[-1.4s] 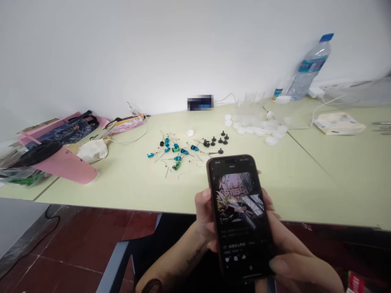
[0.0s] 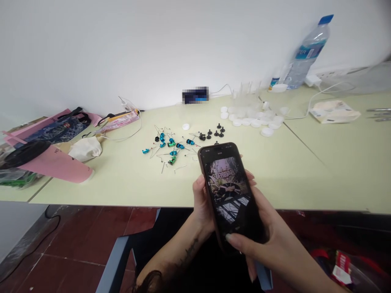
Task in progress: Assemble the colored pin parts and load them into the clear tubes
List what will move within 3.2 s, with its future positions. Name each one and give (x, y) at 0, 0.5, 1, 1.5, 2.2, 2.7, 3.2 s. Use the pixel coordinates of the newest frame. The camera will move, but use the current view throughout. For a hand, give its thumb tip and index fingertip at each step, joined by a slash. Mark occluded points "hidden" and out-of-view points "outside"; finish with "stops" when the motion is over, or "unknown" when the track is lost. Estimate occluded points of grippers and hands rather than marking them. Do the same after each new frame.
left hand: (202, 174)/(239, 164) (198, 169)/(237, 158) (197, 169)/(238, 158) (195, 169)/(235, 157) (194, 169)/(234, 157) (196, 172)/(234, 156) (193, 179)/(230, 159)
right hand: (228, 229)/(241, 175) (255, 230)/(239, 177) (255, 232)/(242, 177) (256, 237)/(242, 177) (254, 235)/(242, 178) stops

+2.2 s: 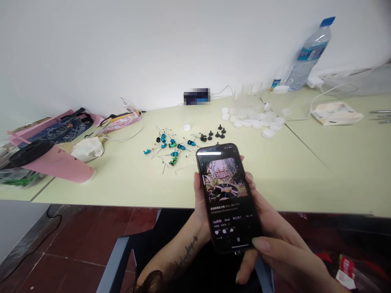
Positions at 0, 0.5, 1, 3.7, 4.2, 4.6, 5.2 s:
left hand: (195, 169)/(235, 158) (197, 173)/(235, 157) (194, 180)/(231, 160) (197, 180)/(238, 157) (196, 176)/(236, 158) (198, 173)/(241, 160) (198, 172)/(241, 158)

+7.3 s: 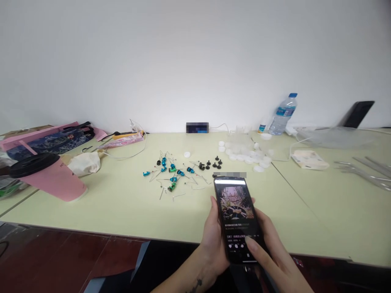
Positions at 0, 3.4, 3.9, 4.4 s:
black smartphone: (239, 218) (300, 194) stops
right hand: (250, 230)/(250, 203) (206, 162)/(206, 154) (211, 155)/(210, 155) (209, 155)/(208, 163)

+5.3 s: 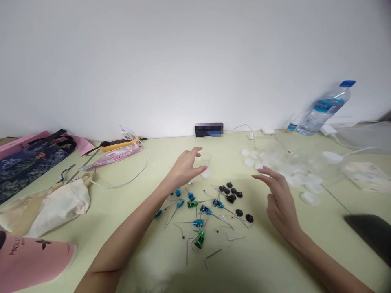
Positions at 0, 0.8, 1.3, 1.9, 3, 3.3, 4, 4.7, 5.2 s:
clear tube with white cap: (205, 166) (194, 166) (181, 159) (228, 160) (254, 155) (250, 156) hidden hidden hidden
left hand: (206, 166)/(203, 149) (200, 159)/(195, 153) (182, 149)/(176, 146) (236, 155)/(232, 149) (259, 160)/(254, 148) (252, 166)/(248, 153) (220, 253)/(216, 209) (170, 197)/(172, 193) (184, 213)/(193, 208)
right hand: (273, 195)/(254, 178) (261, 192)/(247, 184) (252, 191)/(241, 187) (268, 181)/(269, 179) (271, 179)/(277, 191) (266, 183)/(274, 197) (240, 192)/(233, 193) (211, 205)/(208, 209) (215, 214)/(213, 224)

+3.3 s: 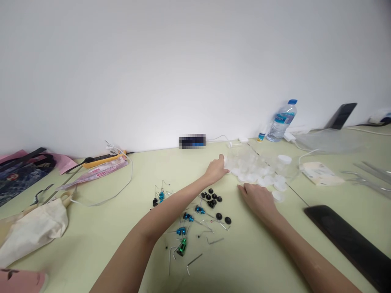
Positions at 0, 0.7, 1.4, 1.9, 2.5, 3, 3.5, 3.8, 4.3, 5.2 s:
green pin part with wire: (181, 247) (181, 247) (181, 247) (181, 247) (173, 218) (186, 226) (181, 227) (180, 228) (180, 224) (181, 224)
black screw cap: hidden hidden hidden hidden (173, 217) hidden hidden hidden (184, 222) (185, 222)
left hand: (229, 171)/(225, 160) (199, 255)/(196, 213) (153, 205)/(155, 202) (166, 220)/(174, 214) (173, 229)/(176, 224) (177, 236)/(181, 226) (176, 234)/(178, 229) stops
right hand: (241, 185)/(249, 197) (217, 195)/(212, 196) (190, 209)/(189, 214) (195, 218)/(194, 228) (179, 222)/(187, 236) (181, 219)/(194, 235) (182, 228)/(183, 231) (182, 224)/(184, 230) (181, 232)/(180, 210) (183, 219)/(185, 213)

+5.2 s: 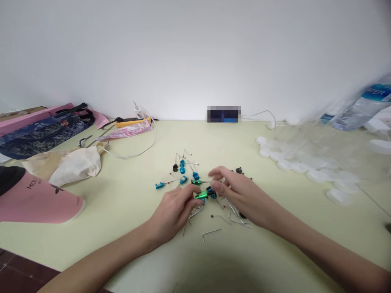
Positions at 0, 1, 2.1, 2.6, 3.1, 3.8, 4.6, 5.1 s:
green pin part with wire: (202, 195) (202, 192) (207, 218) stops
blue pin part with wire: (210, 190) (210, 190) (210, 190) (210, 190) (221, 171) (222, 168) (205, 183) (199, 198)
black screw cap: (211, 192) (209, 190) (231, 168) hidden hidden hidden hidden hidden
left hand: (198, 199)/(199, 197) (198, 192)/(199, 198) (202, 206)/(198, 189) (198, 188)/(201, 187) (198, 189)/(202, 182) (198, 186)/(197, 190) (205, 200)/(202, 175) (201, 206)/(199, 197)
right hand: (210, 187)/(211, 183) (212, 186)/(214, 198) (233, 161)/(232, 166) (209, 191)/(216, 193) (221, 166)/(219, 166) (217, 171)/(219, 170) (211, 177)/(211, 189) (204, 200)/(205, 189)

